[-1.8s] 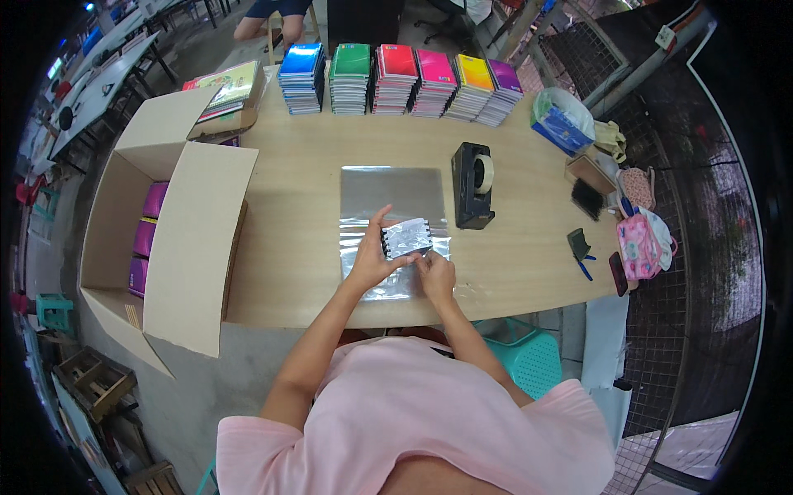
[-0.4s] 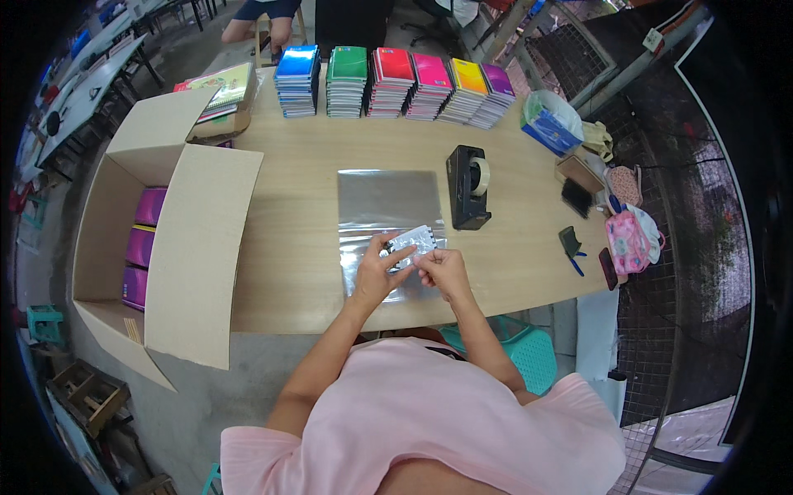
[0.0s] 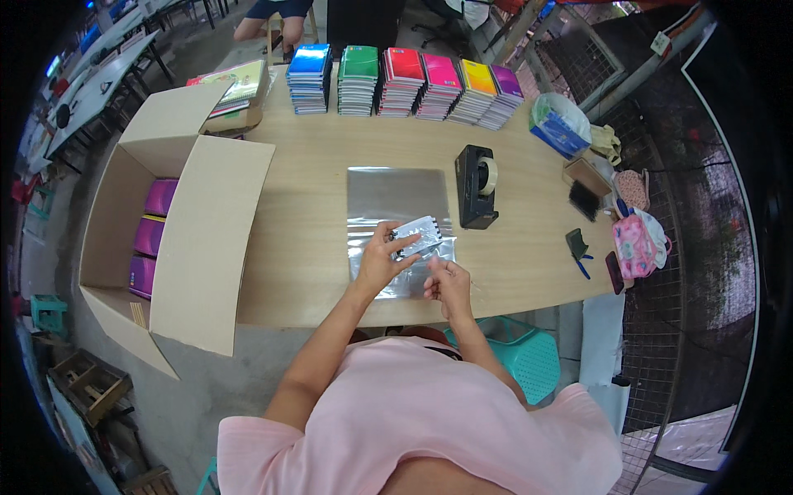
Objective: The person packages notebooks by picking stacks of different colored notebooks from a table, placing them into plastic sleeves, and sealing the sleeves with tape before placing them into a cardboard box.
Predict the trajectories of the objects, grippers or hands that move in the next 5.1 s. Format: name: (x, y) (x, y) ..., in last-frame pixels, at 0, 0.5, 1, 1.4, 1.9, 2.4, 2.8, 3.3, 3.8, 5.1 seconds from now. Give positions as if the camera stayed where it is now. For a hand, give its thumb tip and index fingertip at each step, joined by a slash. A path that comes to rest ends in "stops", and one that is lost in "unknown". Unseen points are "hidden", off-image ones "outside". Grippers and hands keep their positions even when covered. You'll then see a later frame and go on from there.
plastic-wrapped notebook pack with purple cover: (415, 236) (428, 249) (317, 125) (169, 189) (191, 203) (191, 203) hidden hidden hidden hidden
bundle of assorted colored spiral notebooks: (309, 59) (309, 59) (309, 59) (309, 59) (309, 59) (309, 59) (309, 59) (308, 61) (323, 142) (331, 134)
left hand: (416, 258)/(419, 236) (421, 268)/(428, 232) (317, 329)/(282, 301) (264, 359)/(247, 344) (269, 360)/(255, 341) (361, 284)/(364, 262) (319, 85)/(303, 81) (305, 64)/(284, 59) (315, 134)/(317, 132) (324, 132)/(323, 125)
right hand: (431, 258)/(428, 267) (457, 249)/(434, 253) (340, 123)/(315, 95) (163, 186)/(172, 159) (121, 161)/(125, 147) (419, 124)/(416, 111) (430, 269)/(399, 234) (420, 175)/(407, 152) (324, 86)/(345, 69) (355, 65)/(360, 40)

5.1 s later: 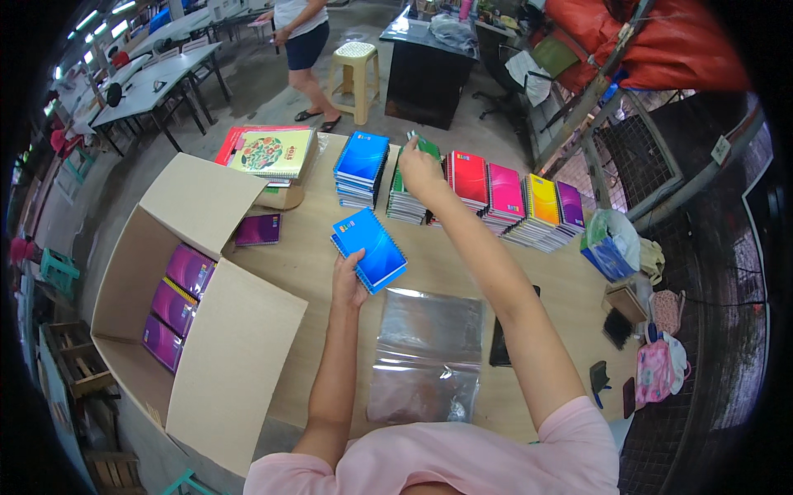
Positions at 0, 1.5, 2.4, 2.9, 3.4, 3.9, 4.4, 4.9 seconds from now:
bundle of assorted colored spiral notebooks: (369, 250) (400, 262) (435, 274) (451, 281) (457, 292) (460, 310) (458, 328) (433, 338)
left hand: (361, 250)/(362, 236) (387, 250)/(389, 239) (429, 274)/(429, 262) (446, 276)/(449, 268) (453, 291)/(455, 280) (442, 293)/(456, 295) (453, 326)/(457, 319) (436, 337)/(437, 324)
right hand: (406, 169)/(415, 138) (432, 230)/(431, 191) (525, 222)/(534, 206) (548, 242)/(546, 237) (494, 210)/(494, 191) (500, 287)/(490, 280) (559, 205)/(572, 209) (572, 216)/(575, 219)

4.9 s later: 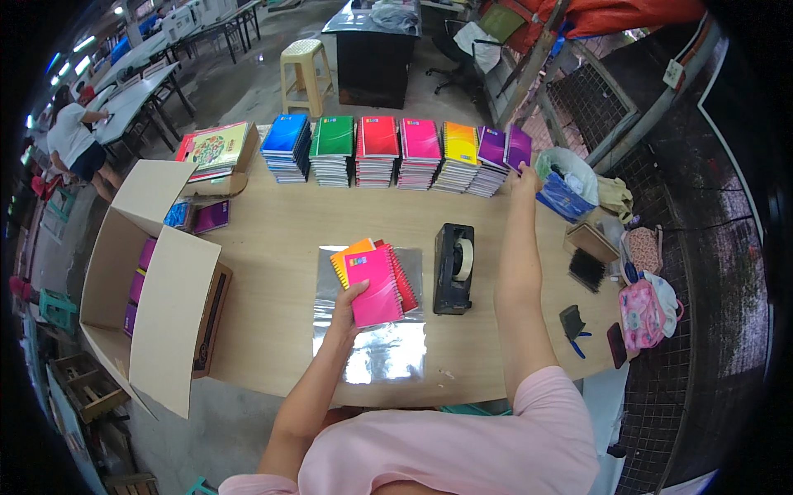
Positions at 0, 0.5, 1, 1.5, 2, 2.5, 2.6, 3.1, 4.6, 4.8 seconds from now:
bundle of assorted colored spiral notebooks: (374, 283) (365, 289) (369, 287) (366, 352) (381, 327) (374, 303) (376, 298) (383, 303) (374, 302) (371, 300)
left hand: (374, 280)/(379, 270) (354, 288)/(360, 277) (362, 281)/(369, 271) (376, 341)/(380, 313) (375, 360)/(371, 297) (386, 326)/(366, 273) (384, 322)/(368, 274) (393, 315)/(375, 277) (342, 339)/(328, 275) (344, 341)/(335, 292)
right hand: (534, 161)/(538, 164) (515, 157)/(538, 167) (527, 158)/(535, 152) (369, 307)/(360, 276) (408, 339)/(423, 297) (376, 327)/(410, 276) (372, 323)/(406, 277) (374, 314)/(405, 287) (365, 304)/(374, 278) (367, 296)/(374, 262)

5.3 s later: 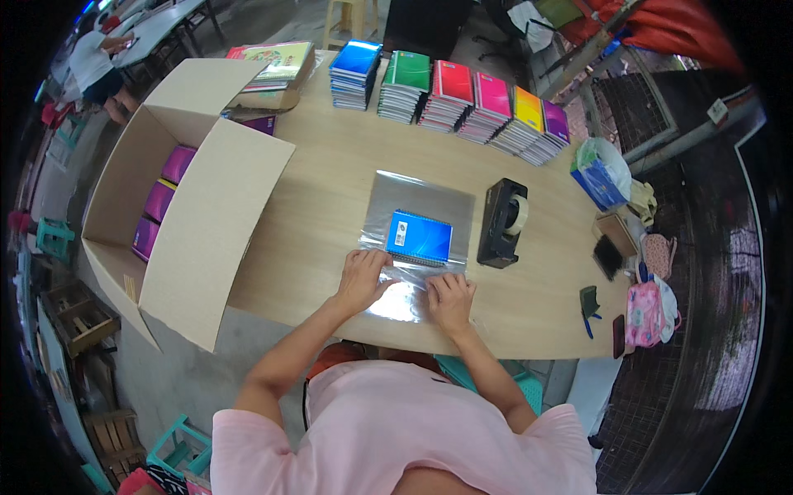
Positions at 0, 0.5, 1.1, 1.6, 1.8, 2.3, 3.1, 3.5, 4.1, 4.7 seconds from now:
left hand: (391, 273)/(393, 263) (384, 247)/(388, 243) (423, 320)/(431, 290) (433, 288)/(434, 252) (431, 297)/(431, 261) (430, 301)/(431, 266) (418, 273)/(427, 257) (422, 267)/(419, 249) (404, 266)/(415, 243) (405, 267)/(413, 243)
right hand: (429, 291)/(432, 278) (451, 266)/(453, 261) (455, 231)/(457, 230) (416, 200)/(429, 220) (413, 206)/(426, 225) (433, 203)/(433, 195) (427, 246)/(423, 242) (424, 249)/(423, 246) (436, 278)/(436, 258) (500, 263)/(495, 268)

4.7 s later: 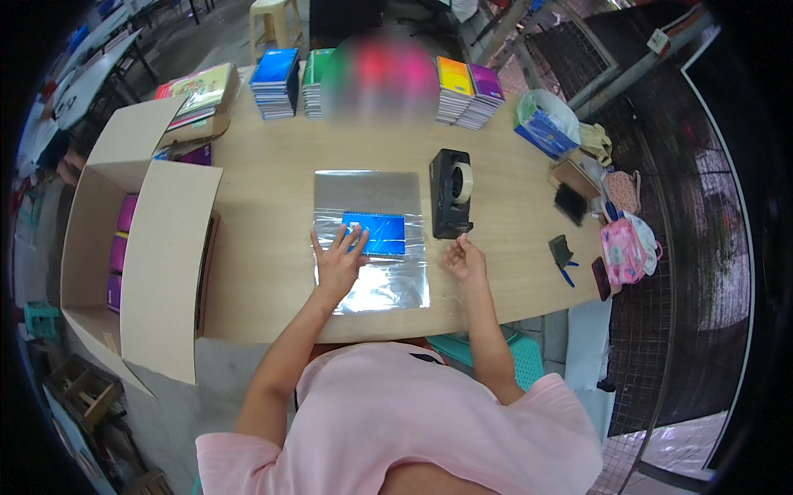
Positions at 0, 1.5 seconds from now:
bundle of assorted colored spiral notebooks: (373, 234) (376, 218)
clear plastic wrapping sheet: (370, 235) (377, 216)
left hand: (367, 258)/(368, 233) (383, 254)/(340, 217)
right hand: (463, 234)/(459, 241) (383, 242)/(407, 194)

